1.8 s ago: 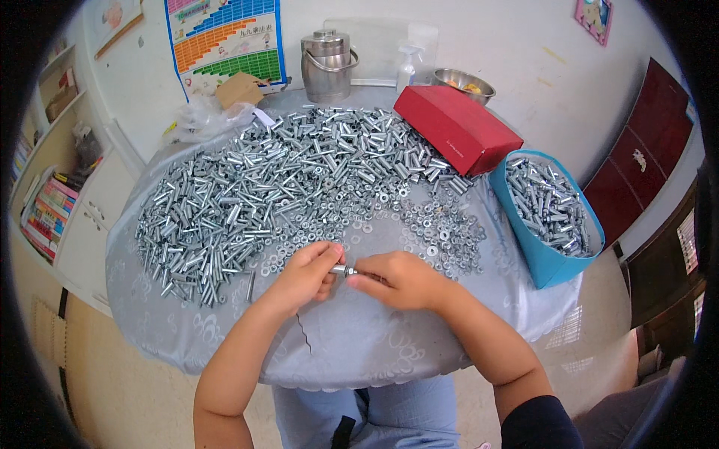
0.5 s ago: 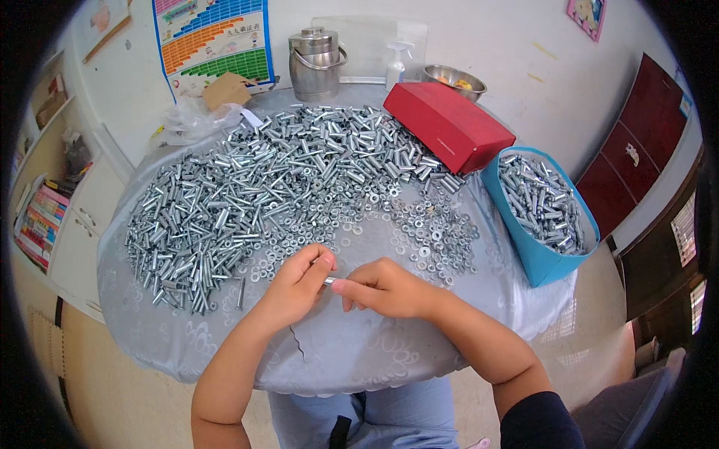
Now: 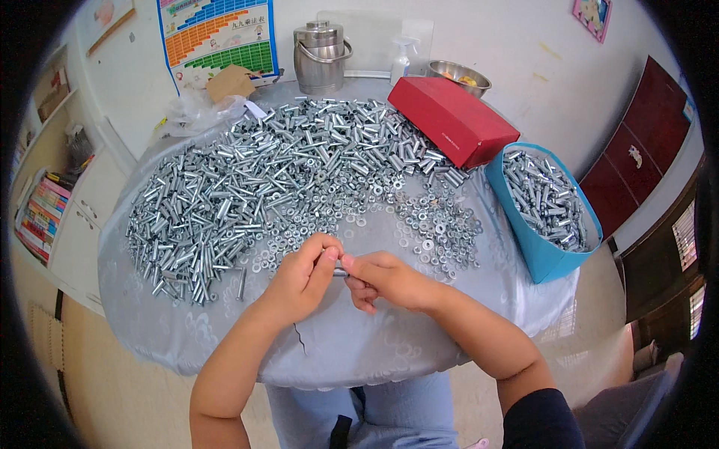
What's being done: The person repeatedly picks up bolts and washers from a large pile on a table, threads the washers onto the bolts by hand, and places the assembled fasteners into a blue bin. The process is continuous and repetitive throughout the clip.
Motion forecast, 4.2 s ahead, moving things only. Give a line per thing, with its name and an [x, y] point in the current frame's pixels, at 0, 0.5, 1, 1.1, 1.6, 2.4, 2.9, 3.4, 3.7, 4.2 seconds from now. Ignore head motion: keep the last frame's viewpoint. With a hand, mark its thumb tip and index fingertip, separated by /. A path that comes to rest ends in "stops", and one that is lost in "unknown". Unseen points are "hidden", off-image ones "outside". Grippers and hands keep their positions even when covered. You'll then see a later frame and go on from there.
silver expansion bolt with nut: [339, 271] [423, 181] hidden hidden hidden hidden hidden hidden hidden hidden
silver threaded bolt: hidden hidden hidden hidden [252, 228] [257, 227] [261, 226] [256, 221] [271, 211] [346, 239]
silver metal sleeve: hidden hidden hidden hidden hidden hidden hidden hidden [471, 180] [368, 236]
left hand: [335, 252]/[339, 254] [322, 242]/[322, 231] [243, 209]/[255, 208] [246, 201]/[254, 201] [250, 234]/[253, 223] [247, 239]/[250, 221] [249, 242]/[259, 224] [253, 227]/[255, 211] [282, 216]/[272, 202] [324, 235]/[311, 219]
right hand: [345, 253]/[365, 288] [440, 175]/[442, 203] [491, 158]/[481, 175] [464, 163]/[460, 183] [427, 181]/[432, 195] [437, 180]/[443, 182] [454, 187]/[451, 182] [457, 188]/[460, 189] [461, 184]/[472, 187] [367, 244]/[367, 233]

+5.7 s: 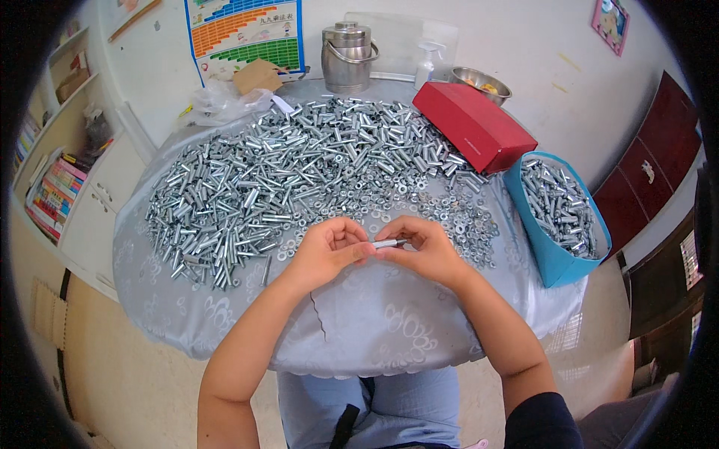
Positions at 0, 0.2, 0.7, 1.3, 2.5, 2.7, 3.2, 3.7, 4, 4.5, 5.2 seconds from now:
silver threaded bolt: [380, 245] [380, 237] [360, 239] [358, 227] [351, 226] [351, 223] [367, 238] [369, 239] [367, 239] [348, 229] [350, 230]
silver metal sleeve: [385, 244] [385, 235] [363, 239] [357, 227] [351, 226] [351, 223] [366, 238] [368, 239] [367, 239] [348, 229] [350, 230]
flat silver washer: hidden hidden hidden hidden hidden [398, 231] [385, 238] [383, 239] [378, 239] hidden hidden
left hand: [370, 248]/[366, 238] [368, 242]/[370, 243] [353, 220]/[351, 251] [346, 209]/[330, 246] [345, 209]/[330, 240] [343, 207]/[330, 240] [358, 221]/[349, 256] [359, 221]/[345, 253] [359, 220]/[345, 253] [338, 206]/[328, 243] [342, 208]/[328, 245]
right hand: [382, 254]/[379, 238] [381, 245]/[377, 229] [380, 240]/[384, 239] [424, 221]/[424, 212] [426, 237]/[426, 226] [405, 236]/[406, 229] [390, 238]/[389, 232] [389, 242]/[384, 233] [380, 246]/[380, 235] [437, 214]/[434, 205] [431, 217]/[428, 216]

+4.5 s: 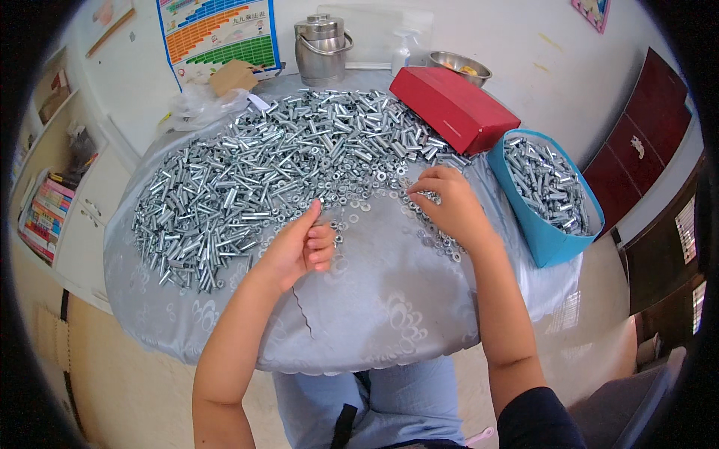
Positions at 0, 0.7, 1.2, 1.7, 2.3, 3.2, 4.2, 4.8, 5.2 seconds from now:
silver threaded bolt: [326, 221] [328, 222] [338, 222] [344, 229] [344, 228] [348, 232] [340, 222] [347, 230] [343, 228]
silver metal sleeve: [326, 221] [328, 222] [337, 222] [343, 229] [343, 228] [347, 232] [338, 222] [346, 230] [342, 228]
flat silver washer: hidden hidden [345, 220] [353, 226] [353, 225] [358, 232] [348, 221] [357, 228] [352, 226]
small silver lock washer: hidden hidden [373, 203] [358, 222] [356, 224] [360, 232] [350, 220] [359, 228] [354, 226]
left hand: [314, 199]/[307, 237] [318, 201]/[308, 239] [327, 205]/[316, 243] [332, 209]/[320, 246] stops
right hand: [418, 199]/[415, 191] [413, 203]/[411, 203] [379, 208]/[377, 204] [366, 222]/[358, 219] [358, 233]/[354, 216] [426, 209]/[417, 201] [377, 219]/[371, 209] [373, 222]/[365, 217] [363, 230]/[358, 219]

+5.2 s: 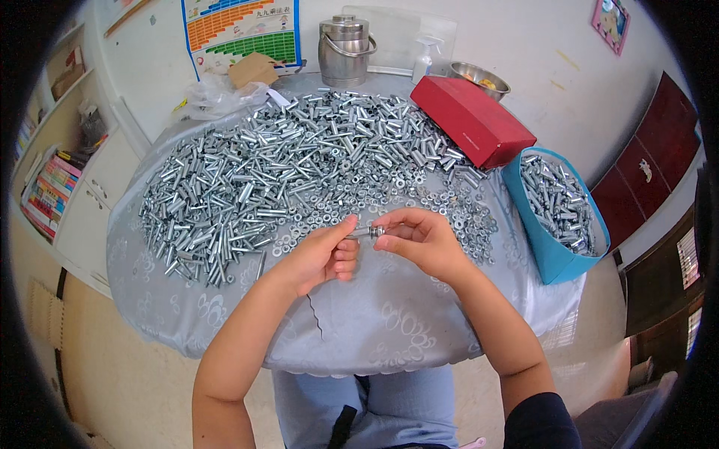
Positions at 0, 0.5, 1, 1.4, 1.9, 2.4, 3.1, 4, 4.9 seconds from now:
silver threaded bolt: [362, 232] [364, 236] [365, 239] [362, 238] [365, 239] [362, 239] [366, 244] [380, 242] [487, 150]
silver metal sleeve: [361, 232] [363, 236] [365, 239] [361, 238] [365, 239] [361, 238] [365, 244] [379, 242] [488, 153]
flat silver washer: [371, 231] [375, 236] [376, 239] [373, 238] [373, 239] [373, 239] [376, 244] [386, 242] hidden
silver hex nut: [380, 231] [380, 236] [381, 239] [378, 240] [379, 239] [378, 239] [380, 245] [391, 241] [483, 139]
left hand: [352, 213]/[336, 248] [356, 216]/[340, 249] [359, 219]/[341, 252] [358, 219]/[338, 251] [358, 218]/[341, 249] [357, 219]/[338, 248] [361, 222]/[351, 255] [366, 238]/[355, 260] [374, 254]/[362, 219]
right hand: [383, 236]/[377, 224] [380, 248]/[390, 248] [383, 251]/[386, 243] [379, 252]/[383, 245] [381, 246]/[384, 240] [378, 247]/[381, 241] [373, 256]/[382, 244] [375, 245]/[391, 258] [513, 163]/[502, 190]

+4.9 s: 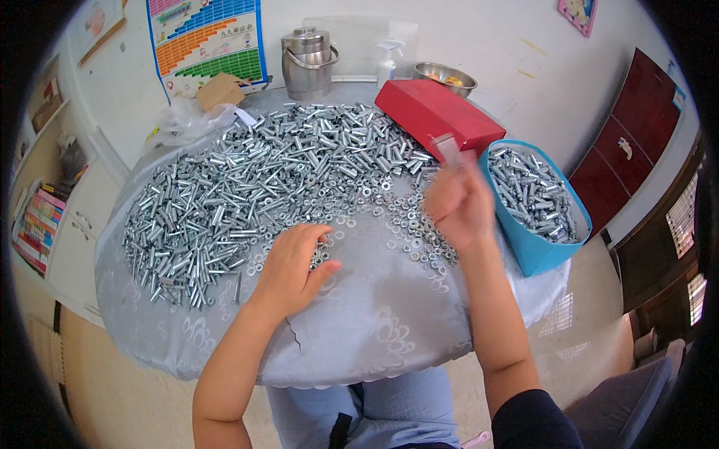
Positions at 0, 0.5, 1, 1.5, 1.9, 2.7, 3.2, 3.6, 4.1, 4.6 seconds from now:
small silver washer: hidden hidden hidden hidden hidden [354, 223] [351, 230] [350, 232] [344, 239] [349, 233]
left hand: [342, 266]/[328, 232] [274, 219]/[271, 201] [243, 219]/[246, 209] [243, 233]/[254, 221] [240, 230]/[248, 213] [219, 214]/[211, 194] [214, 204]/[209, 195] [217, 204]/[215, 195] [216, 201]/[216, 197] [232, 202]/[225, 200]
right hand: [477, 160]/[466, 189] [427, 169]/[421, 186] [371, 211]/[362, 199] [370, 215]/[366, 210] [369, 218]/[366, 212] [361, 229]/[360, 217] [359, 237]/[357, 224] [359, 239]/[356, 229] [356, 244]/[354, 236] [359, 237]/[357, 230]

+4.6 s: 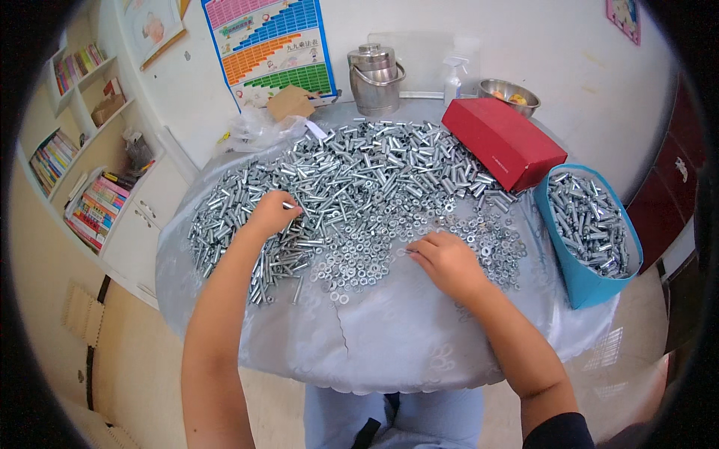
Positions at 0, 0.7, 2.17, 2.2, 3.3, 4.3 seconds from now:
silver bolt with sleeve: [291, 207] [371, 231] [421, 262] [421, 261] [408, 250] [415, 255]
small silver washer: [409, 251] [433, 223] hidden hidden [427, 268] [421, 262]
left hand: [300, 212]/[293, 209] [365, 224]/[368, 229] [415, 249]/[427, 246] [415, 249]/[427, 246] [395, 242]/[402, 242] [401, 244]/[407, 244]
right hand: [417, 256]/[416, 249] [442, 218]/[429, 229] [459, 211]/[469, 229] [457, 215]/[468, 231] [435, 273]/[438, 266] [425, 266]/[430, 262]

